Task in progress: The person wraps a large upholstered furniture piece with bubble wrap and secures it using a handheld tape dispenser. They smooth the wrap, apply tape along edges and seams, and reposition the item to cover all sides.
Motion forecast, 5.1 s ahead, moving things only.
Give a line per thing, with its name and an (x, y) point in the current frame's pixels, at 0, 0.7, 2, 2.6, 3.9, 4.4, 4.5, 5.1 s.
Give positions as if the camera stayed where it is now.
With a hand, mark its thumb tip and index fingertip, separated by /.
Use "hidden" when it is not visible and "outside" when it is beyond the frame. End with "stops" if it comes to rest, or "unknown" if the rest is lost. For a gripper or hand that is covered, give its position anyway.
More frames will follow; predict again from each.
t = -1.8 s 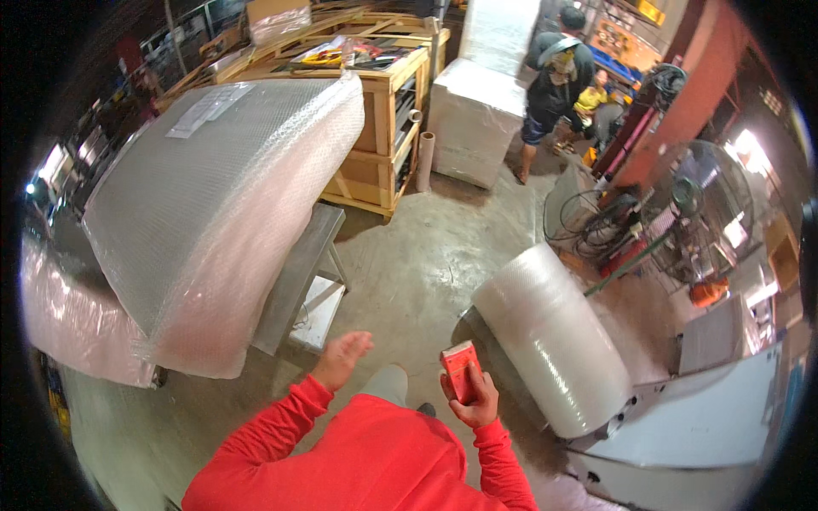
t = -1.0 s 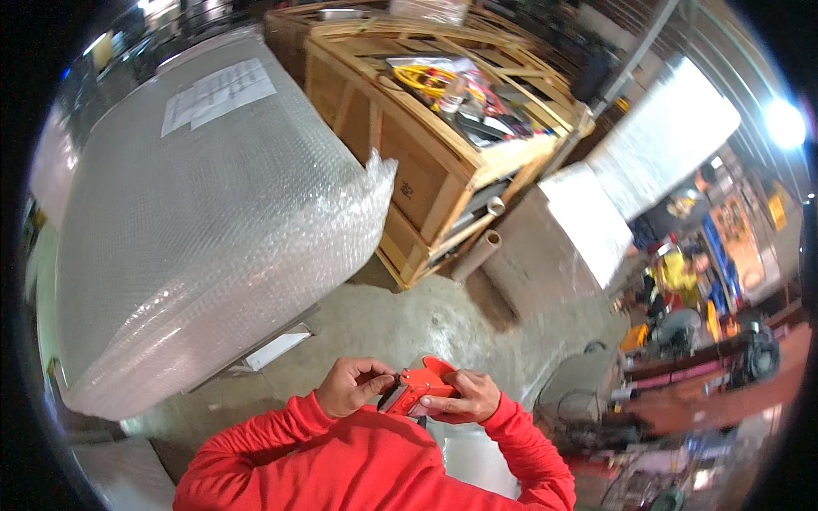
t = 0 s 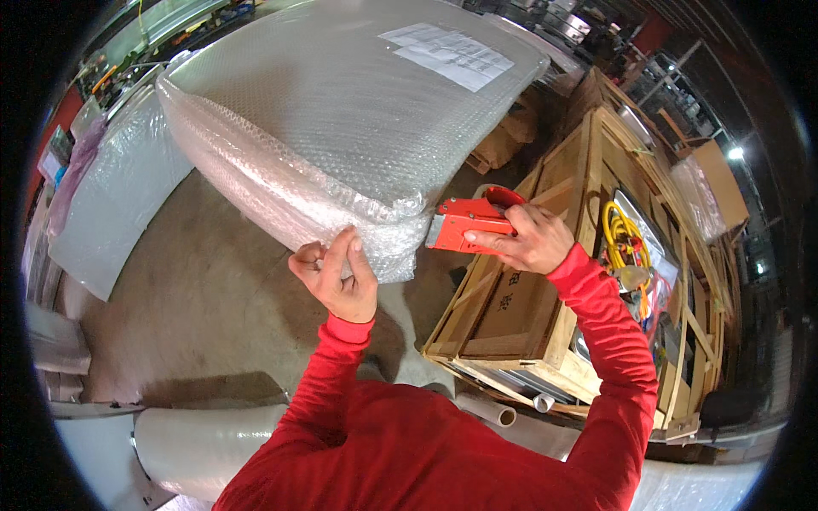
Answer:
red handheld tape dispenser: (474, 224) (469, 199) (457, 324) (437, 279) (484, 188) (524, 208) (513, 224) (483, 329)
left hand: (345, 241)/(328, 226) (422, 250)/(423, 212) (408, 311)/(423, 314) (345, 301)/(337, 293) (410, 222)/(410, 214) (426, 207)/(407, 196) (436, 200)/(410, 189) (396, 327)/(408, 325)
right hand: (504, 243)/(465, 239) (493, 218)/(460, 199) (490, 331)/(460, 334) (470, 285)/(438, 295) (482, 212)/(459, 195) (522, 229)/(515, 211) (522, 255)/(512, 221) (506, 359)/(479, 318)

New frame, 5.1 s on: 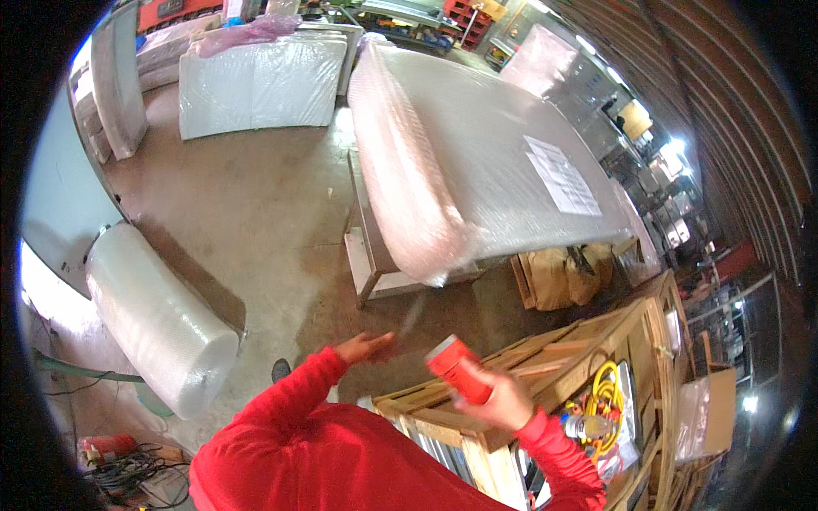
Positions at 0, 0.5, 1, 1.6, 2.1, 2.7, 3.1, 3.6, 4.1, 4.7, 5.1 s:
red handheld tape dispenser: (459, 370) (289, 301) (287, 179) (319, 102) (338, 91) (347, 104) (341, 153) (354, 160) (298, 137) (302, 149) (320, 149)
left hand: (390, 336)/(397, 347) (273, 282)/(283, 302) (281, 168)/(282, 180) (345, 67)/(345, 69) (406, 63)/(407, 65) (389, 71)/(399, 78) (388, 69)/(400, 74) (351, 148)/(363, 153) (334, 144)/(324, 158) (329, 140)/(324, 145) (377, 90)/(378, 91)
right hand: (458, 407)/(462, 359) (293, 331)/(289, 288) (281, 200)/(291, 171) (301, 109)/(321, 92) (324, 93)/(342, 87) (332, 108)/(350, 99) (327, 152)/(348, 152) (335, 156)/(346, 160) (285, 135)/(302, 135) (284, 153)/(302, 142) (308, 150)/(321, 141)

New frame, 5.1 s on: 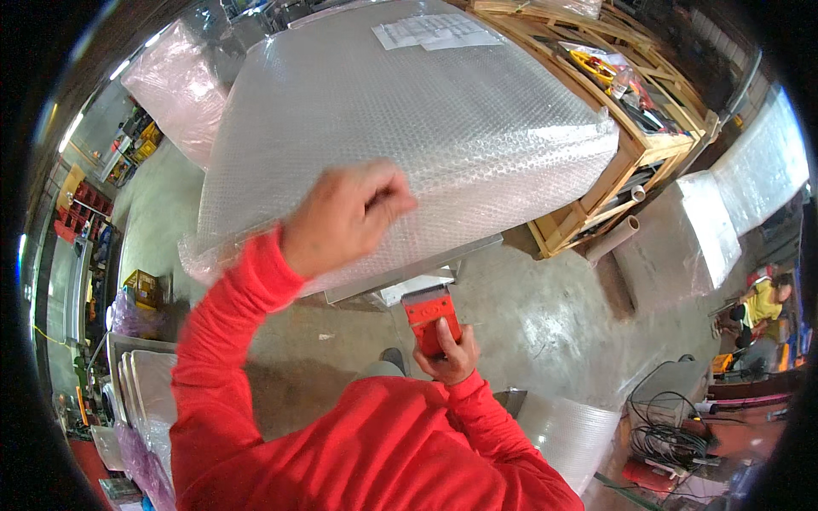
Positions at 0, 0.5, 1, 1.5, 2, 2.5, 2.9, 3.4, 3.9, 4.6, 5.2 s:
red handheld tape dispenser: (432, 321) (428, 281) (426, 291) (422, 268) (427, 315) (474, 330) (533, 310) (535, 234) (514, 264) (522, 264) (530, 264)
left hand: (406, 215)/(397, 215) (398, 151)/(389, 144) (398, 157)/(392, 145) (436, 274)/(438, 268) (429, 249)/(435, 248) (456, 289)/(456, 306) (534, 265)/(528, 271) (531, 99)/(523, 96) (504, 114)/(495, 107) (504, 222)/(499, 217) (491, 261)/(498, 276)
right hand: (418, 345)/(437, 318) (419, 313)/(432, 272) (418, 315)/(428, 279) (416, 305)/(425, 273) (421, 326)/(423, 319) (463, 357)/(480, 321) (523, 338)/(542, 304) (526, 266)/(545, 228) (508, 289)/(516, 254) (498, 263)/(503, 246) (546, 286)/(527, 255)

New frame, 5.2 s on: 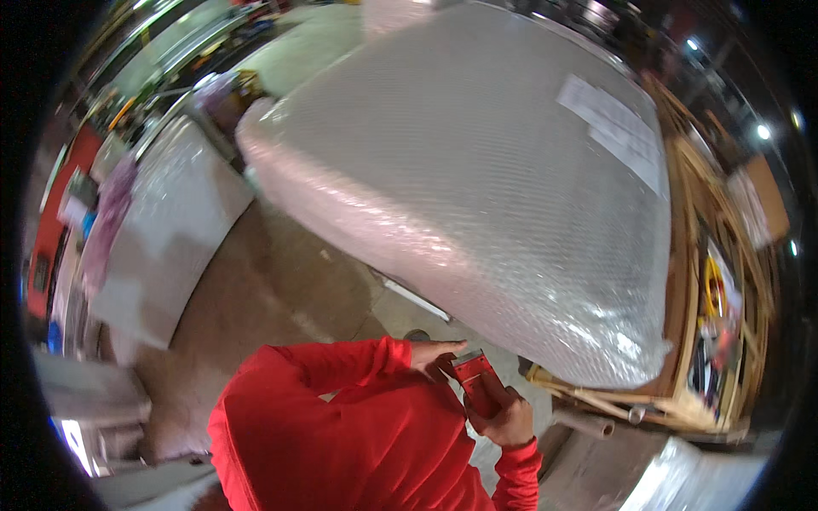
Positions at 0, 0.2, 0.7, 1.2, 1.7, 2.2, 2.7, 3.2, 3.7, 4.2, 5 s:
red handheld tape dispenser: (478, 382) (463, 374) (378, 232) (300, 114) (358, 145) (555, 248) (671, 343) (686, 367) (582, 370) (492, 353) (483, 356)
left hand: (463, 345)/(459, 359) (446, 329)/(455, 347) (282, 153)/(293, 166) (250, 124)/(256, 131) (241, 127)/(269, 129) (362, 187)/(384, 168) (604, 331)/(602, 269) (613, 356)/(626, 326) (624, 374)/(608, 337) (631, 389)/(599, 343) (264, 216)/(284, 194)
right hand: (469, 409)/(484, 374) (463, 406)/(469, 362) (414, 292)/(376, 203) (275, 113)/(286, 108) (373, 154)/(353, 155) (555, 258)/(517, 235) (686, 360)/(660, 329) (700, 389)/(684, 357) (578, 391)/(592, 368) (474, 370)/(483, 350) (479, 348)/(492, 333)

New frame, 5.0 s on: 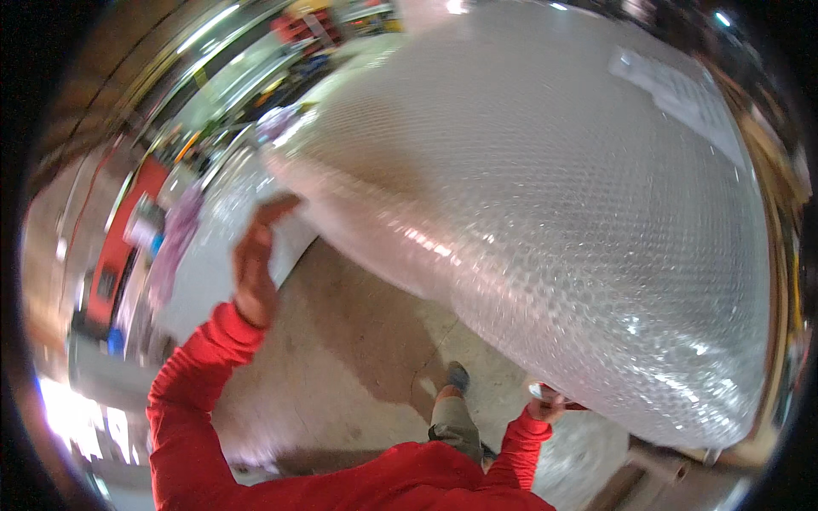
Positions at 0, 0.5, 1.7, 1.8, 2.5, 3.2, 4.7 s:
red handheld tape dispenser: (552, 396) (527, 404) (349, 269) (350, 268) (362, 232) (276, 149) (224, 189)
left hand: (256, 233)/(291, 209) (332, 118)/(356, 97) (391, 233)/(464, 242) (385, 235)/(460, 247) (374, 287)/(431, 314) (287, 163)/(293, 191) (313, 186)/(333, 184)
right hand: (548, 386)/(565, 369) (540, 405)/(561, 396) (339, 278)/(362, 274) (340, 276)/(361, 272) (345, 236)/(361, 235) (263, 160)/(281, 142) (211, 184)/(219, 199)

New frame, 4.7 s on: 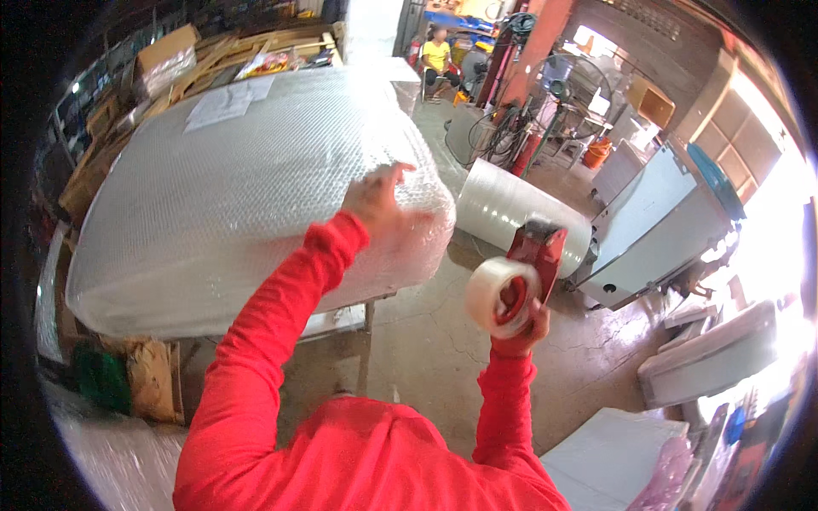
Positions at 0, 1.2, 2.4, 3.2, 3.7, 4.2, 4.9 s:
red handheld tape dispenser: (518, 281) (426, 286) hidden (481, 322) (470, 256) (445, 179) (371, 115)
left hand: (411, 201)/(399, 171) (401, 157)/(392, 143) (381, 287)/(391, 280) (412, 178)/(389, 143) (363, 106)/(340, 93) (353, 81)/(334, 70) (350, 77)/(341, 85)
right hand: (543, 302)/(522, 265) (418, 329)/(438, 277) (387, 340)/(392, 324) (476, 332)/(484, 316) (471, 265)/(472, 252) (447, 186)/(445, 177) (382, 117)/(367, 114)

